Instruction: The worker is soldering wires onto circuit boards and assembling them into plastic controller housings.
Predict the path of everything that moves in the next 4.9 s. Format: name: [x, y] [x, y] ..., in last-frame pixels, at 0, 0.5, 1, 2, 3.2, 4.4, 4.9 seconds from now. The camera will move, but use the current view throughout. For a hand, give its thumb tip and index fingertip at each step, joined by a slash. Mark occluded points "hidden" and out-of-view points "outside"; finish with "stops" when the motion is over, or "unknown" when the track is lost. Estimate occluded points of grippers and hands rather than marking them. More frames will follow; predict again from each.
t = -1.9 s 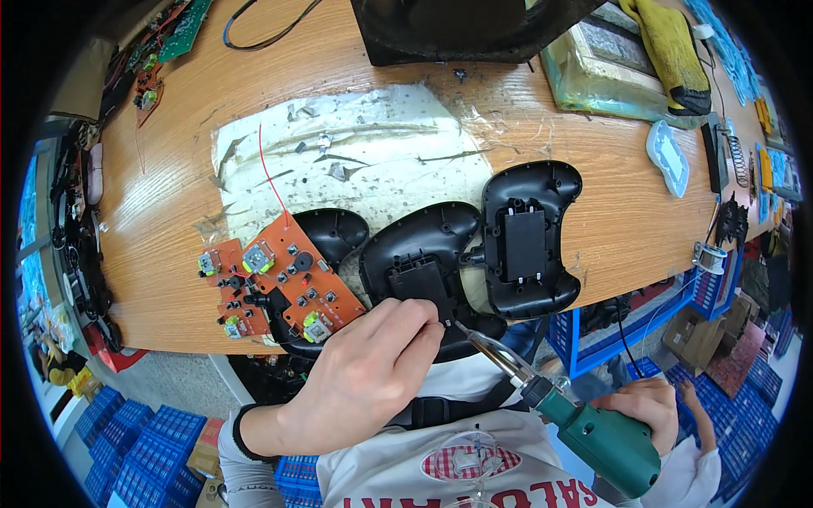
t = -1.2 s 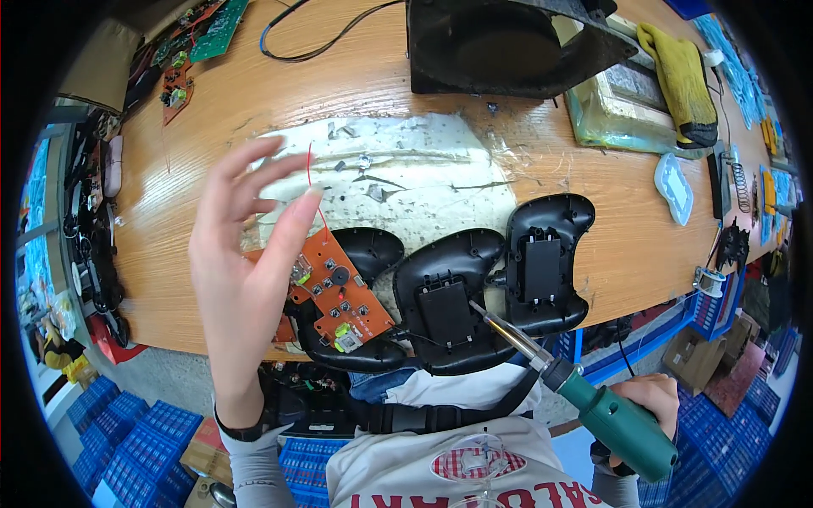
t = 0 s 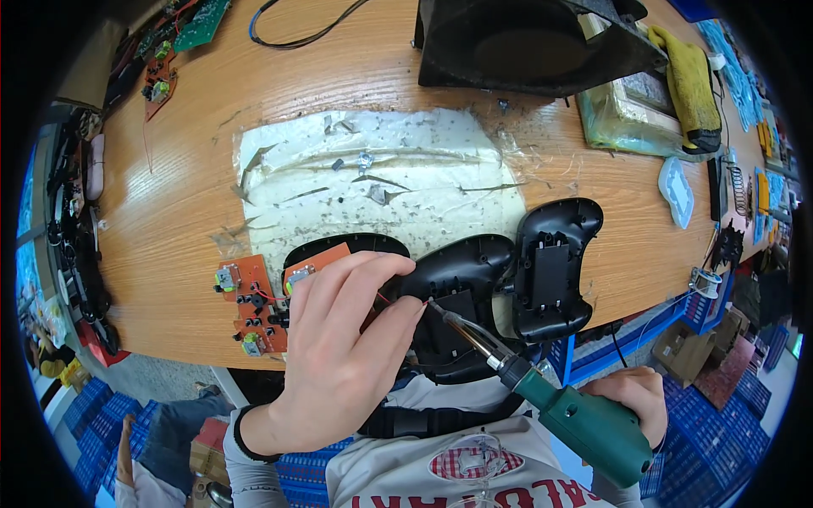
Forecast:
green soldering gun: [572, 414] [570, 416] [573, 430] [637, 330] [630, 324] [643, 386] [633, 385]
black controller shell: [455, 306] [455, 305] [457, 306] [377, 272] stops
black controller shell: [551, 269] [551, 269] [551, 269] [551, 269] [551, 269] [479, 268] [485, 271]
orange circuit board: [318, 277] [318, 272] [318, 270] [252, 302] stops
orange circuit board: hidden hidden hidden hidden [196, 47] [337, 270] [338, 262]
left hand: [403, 319]/[406, 307] [403, 318]/[408, 305] [403, 315]/[409, 303] [446, 378]/[449, 301] [150, 52]/[160, 46] [446, 315]/[442, 301] [428, 354]/[441, 343]
right hand: [576, 438]/[583, 397] [575, 433]/[582, 391] [574, 442]/[585, 405] [621, 384]/[600, 280] [615, 381]/[595, 295] [637, 440]/[617, 374] [630, 439]/[611, 374]

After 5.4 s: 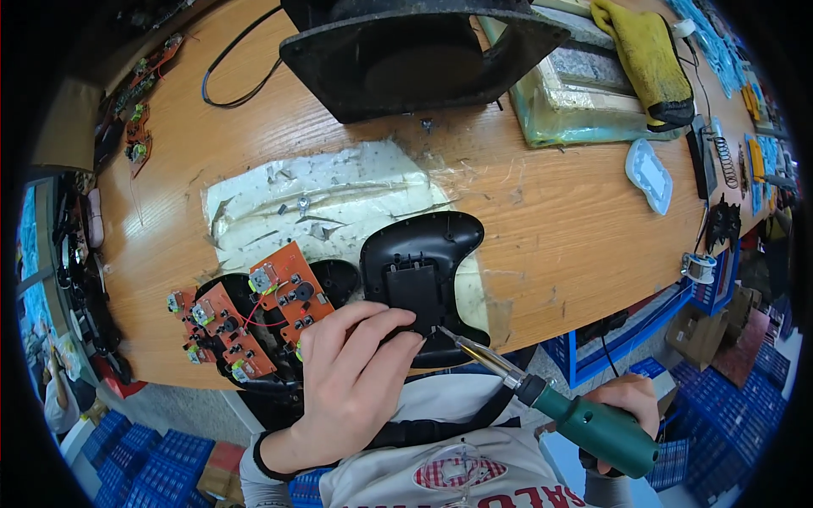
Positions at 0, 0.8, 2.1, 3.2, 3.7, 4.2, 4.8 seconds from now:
green soldering gun: [588, 423] [575, 425] [586, 428] [593, 407] [577, 401] [571, 390] [562, 386]
orange circuit board: [295, 295] [295, 295] [295, 295] [295, 295] [295, 295] [285, 288] [267, 285]
left hand: [404, 349]/[410, 341] [407, 349]/[413, 337] [406, 350]/[411, 336] [277, 333]/[252, 311] [277, 278]/[259, 275] [370, 289]/[364, 275] [371, 288]/[370, 274]
right hand: [587, 471]/[589, 403] [575, 438]/[574, 403] [585, 432]/[585, 401] [567, 455]/[588, 384] [565, 453]/[579, 381] [564, 451]/[574, 368] [561, 428]/[569, 362]

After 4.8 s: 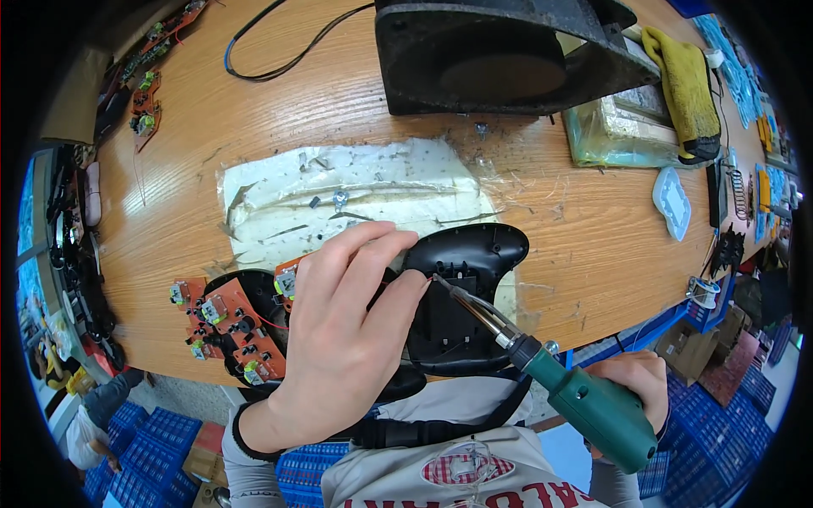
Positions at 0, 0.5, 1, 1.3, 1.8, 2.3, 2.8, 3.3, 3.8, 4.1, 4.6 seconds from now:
green soldering gun: [581, 399] [583, 399] [581, 401] [577, 399] [647, 381] [648, 328] [617, 325] [574, 334] [418, 381] [650, 335] [690, 292]
black controller shell: [252, 320] [252, 320] [252, 320] [252, 320] [252, 320] [252, 320] [252, 320] [264, 331] hidden hidden hidden
orange circuit board: [240, 331] [240, 331] [240, 331] [240, 331] [240, 331] [240, 331] [240, 331] [251, 352] hidden hidden hidden
orange circuit board: [196, 319] [196, 319] [196, 319] [196, 319] [196, 319] [196, 319] [196, 319] [185, 341] hidden hidden hidden
right hand: [577, 438]/[588, 376] [589, 425]/[594, 377] [594, 421]/[600, 374] [593, 418]/[600, 373] [619, 422]/[629, 372] [631, 377]/[597, 329] [587, 364]/[565, 304] [554, 370]/[515, 281] [439, 414]/[372, 359] [639, 358]/[580, 291] [644, 306]/[688, 256]

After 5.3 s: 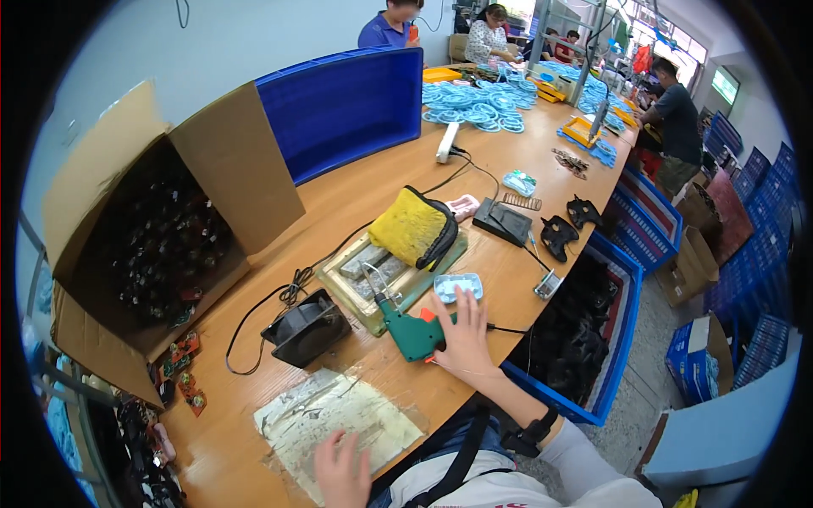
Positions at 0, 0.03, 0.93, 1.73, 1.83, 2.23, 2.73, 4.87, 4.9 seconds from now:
blue plastic bin: [340, 112] [340, 112] [340, 112] [340, 112] [340, 112] [340, 112] [340, 112] [732, 255] [734, 266]
left hand: [360, 456]/[352, 438] [373, 452]/[365, 432] [415, 401]/[417, 368] [314, 477]/[283, 464] [314, 482]/[283, 468] [313, 482]/[284, 471] [315, 487]/[291, 473] [557, 219]/[567, 186] [561, 223]/[570, 192]
right hand: [434, 349]/[434, 297] [435, 350]/[439, 297] [511, 424]/[484, 408] [750, 426]/[707, 449] [754, 434]/[708, 464] [720, 432]/[687, 455] [418, 149]/[419, 152] [761, 300]/[758, 280] [765, 314]/[762, 296]

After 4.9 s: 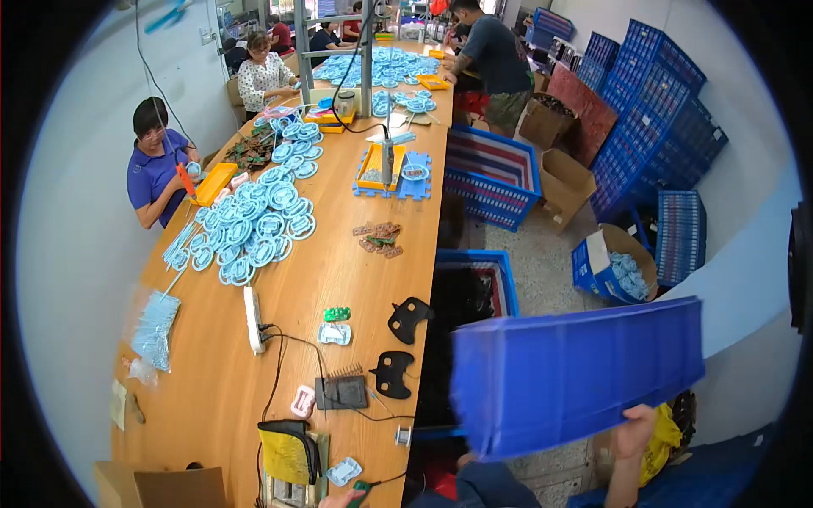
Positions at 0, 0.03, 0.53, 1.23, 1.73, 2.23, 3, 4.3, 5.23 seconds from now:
blue plastic bin: [578, 377] [586, 373] [617, 351] [562, 340] [523, 328] [502, 353] [578, 368] [533, 379] [473, 322]
red plastic stool: [440, 485] [440, 485] [440, 485] [440, 485] [440, 485] outside [465, 493] [424, 491] [424, 491]
left hand: outside/[355, 493] outside/[359, 494] [527, 498]/[511, 481] [527, 501]/[505, 497] [497, 485]/[478, 483] outside [520, 482]/[495, 506] [482, 469]/[460, 484] [497, 347]/[477, 353]
right hand: [618, 413]/[623, 370] [628, 412]/[632, 371] [640, 363]/[637, 350] [607, 317]/[605, 316] [579, 280]/[580, 281] [572, 310]/[550, 298] [630, 318]/[623, 314] [560, 370]/[540, 367] [507, 281]/[497, 271]

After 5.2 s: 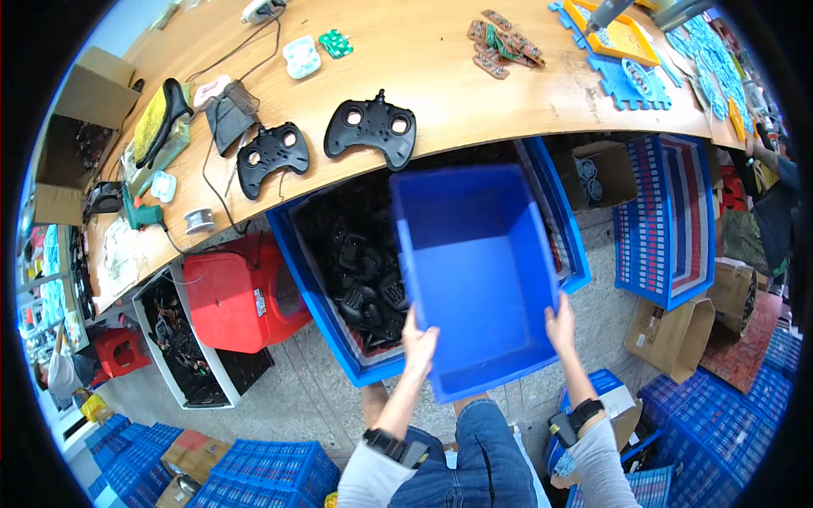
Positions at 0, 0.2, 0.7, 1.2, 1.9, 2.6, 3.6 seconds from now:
blue plastic bin: [476, 277] [504, 239] [506, 223] stops
bunch of black controller shells: hidden hidden [404, 299] [411, 293] [514, 226] [498, 221] [498, 221]
bunch of black controller shells: hidden hidden hidden hidden [447, 287] [421, 299] [476, 280]
left hand: [439, 326]/[423, 299] [446, 313]/[431, 299] [345, 295]/[333, 305] [390, 295]/[399, 299] [426, 264]/[428, 260] [387, 302]/[371, 306] [438, 295]/[440, 283]
right hand: [551, 310]/[563, 289] [541, 294]/[547, 272] [456, 272]/[476, 266] [416, 295]/[424, 286] [538, 278]/[528, 276] [432, 288]/[441, 289] [471, 293]/[482, 277]

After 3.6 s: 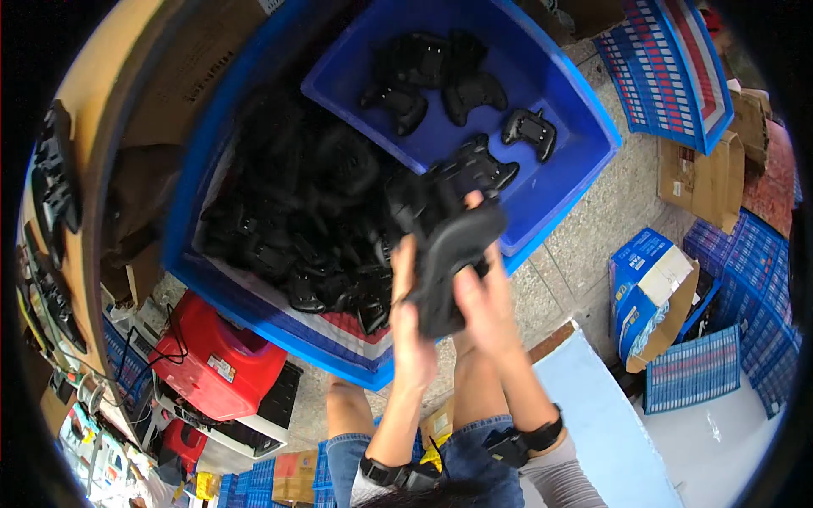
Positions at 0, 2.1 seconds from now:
left hand: [393, 297]/[396, 255] [470, 166]/[433, 136]
right hand: [448, 271]/[460, 222] [607, 140]/[557, 131]

